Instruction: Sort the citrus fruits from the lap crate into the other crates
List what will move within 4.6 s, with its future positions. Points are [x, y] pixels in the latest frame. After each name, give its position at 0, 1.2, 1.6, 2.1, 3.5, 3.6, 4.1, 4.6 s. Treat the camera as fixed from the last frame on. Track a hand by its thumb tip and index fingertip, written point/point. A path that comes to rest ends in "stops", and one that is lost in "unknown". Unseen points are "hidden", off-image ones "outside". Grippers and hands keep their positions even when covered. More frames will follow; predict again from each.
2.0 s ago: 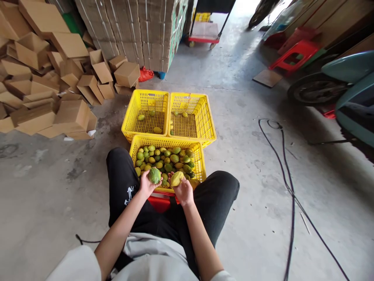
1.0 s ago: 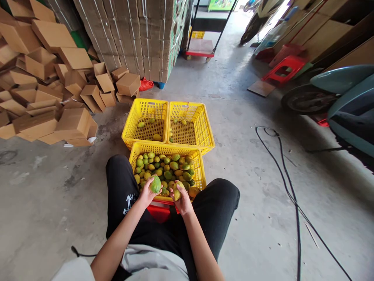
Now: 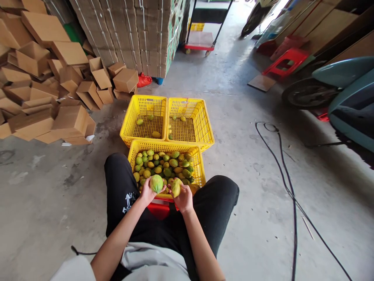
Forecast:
left hand: [152, 176]/[157, 174] [149, 176]/[155, 172] [151, 177]/[156, 173] [152, 176]/[158, 175] [154, 178]/[158, 176] [156, 177]/[158, 175] [153, 176]/[157, 173] [160, 179]/[161, 178]
right hand: [181, 184]/[177, 179] [175, 183]/[175, 182] [178, 184]/[176, 178] [178, 183]/[175, 176] [180, 183]/[176, 176] [177, 182]/[174, 177] [179, 182]/[176, 179] [172, 185]/[171, 181]

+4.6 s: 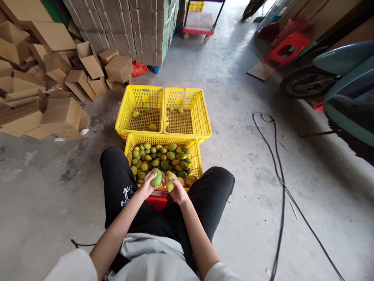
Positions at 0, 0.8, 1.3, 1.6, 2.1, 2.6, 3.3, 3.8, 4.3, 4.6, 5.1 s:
left hand: [157, 172]/[158, 172] [152, 169]/[156, 169] [152, 169]/[154, 168] [148, 168]/[153, 168] [153, 171]/[156, 169] [159, 173]/[156, 171] [156, 171]/[156, 170] stops
right hand: [170, 178]/[169, 174] [177, 174]/[173, 172] [172, 176]/[172, 171] [177, 174]/[173, 171] [176, 174]/[174, 170] [173, 175]/[172, 171] [170, 176]/[172, 171] [174, 175]/[173, 170] stops

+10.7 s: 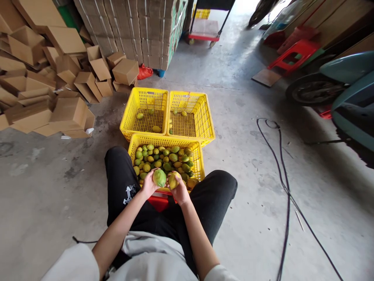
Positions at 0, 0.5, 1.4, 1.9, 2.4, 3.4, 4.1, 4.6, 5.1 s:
green ribbed citrus fruit: [160, 178] [158, 180] [158, 180] [158, 177] [154, 172] [157, 178] stops
right hand: [175, 176]/[174, 172] [175, 177]/[176, 172] [176, 176]/[174, 172] [178, 174]/[176, 174] [182, 173]/[178, 171] [180, 175]/[175, 173] [177, 175]/[175, 173] [175, 177]/[172, 173] [179, 178]/[176, 174]

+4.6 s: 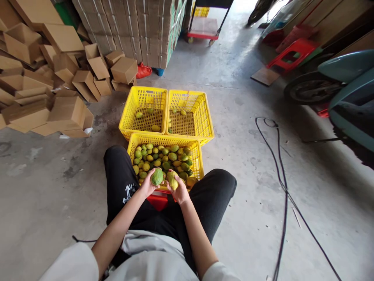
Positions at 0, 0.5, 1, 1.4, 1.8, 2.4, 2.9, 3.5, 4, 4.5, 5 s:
green ribbed citrus fruit: [157, 176] [157, 177] [156, 176] [154, 174] [154, 173] [157, 174] [157, 175] [155, 181] [156, 189] [157, 181] [157, 177]
yellow oval citrus fruit: [172, 180] [174, 179] [171, 180] [172, 176] [176, 181] [185, 187] [184, 189] [171, 181] [168, 184] [173, 183] [170, 180]
left hand: [156, 168]/[161, 169] [154, 170]/[161, 170] [154, 168]/[160, 168] [150, 171]/[158, 168] [150, 167]/[158, 166] [153, 168]/[159, 166] [154, 170]/[160, 169] [151, 176]/[156, 174] [155, 179]/[162, 181] [154, 172]/[161, 174] [157, 169]/[163, 170]
right hand: [174, 176]/[172, 171] [178, 177]/[175, 173] [171, 173]/[173, 173] [175, 172]/[172, 172] [181, 178]/[178, 176] [189, 182]/[186, 180] [187, 182]/[185, 182] [173, 180]/[171, 176] [168, 177]/[167, 176] [170, 178]/[171, 175] [171, 177]/[171, 174]

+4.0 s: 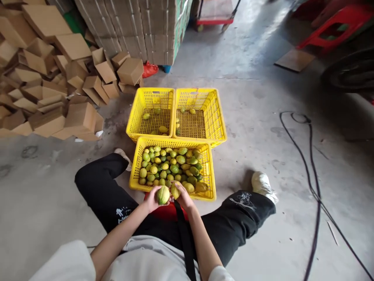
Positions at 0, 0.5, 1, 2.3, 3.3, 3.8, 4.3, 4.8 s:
green ribbed citrus fruit: [163, 195] [164, 186] [164, 182] stops
yellow oval citrus fruit: [175, 190] [180, 190] [177, 186] [180, 187] [181, 188] [179, 185] [182, 187] [184, 187]
left hand: [162, 185]/[169, 187] [161, 177]/[168, 180] [164, 174]/[170, 175] [163, 173]/[171, 175] [165, 174]/[172, 175] [165, 173]/[170, 175] [166, 173]/[171, 177] [167, 175]/[170, 175]
right hand: [175, 184]/[174, 182] [177, 185]/[178, 181] [177, 184]/[178, 180] [184, 184]/[182, 179] [179, 185]/[181, 181] [182, 184]/[181, 178] [186, 182]/[181, 179] [184, 184]/[183, 181]

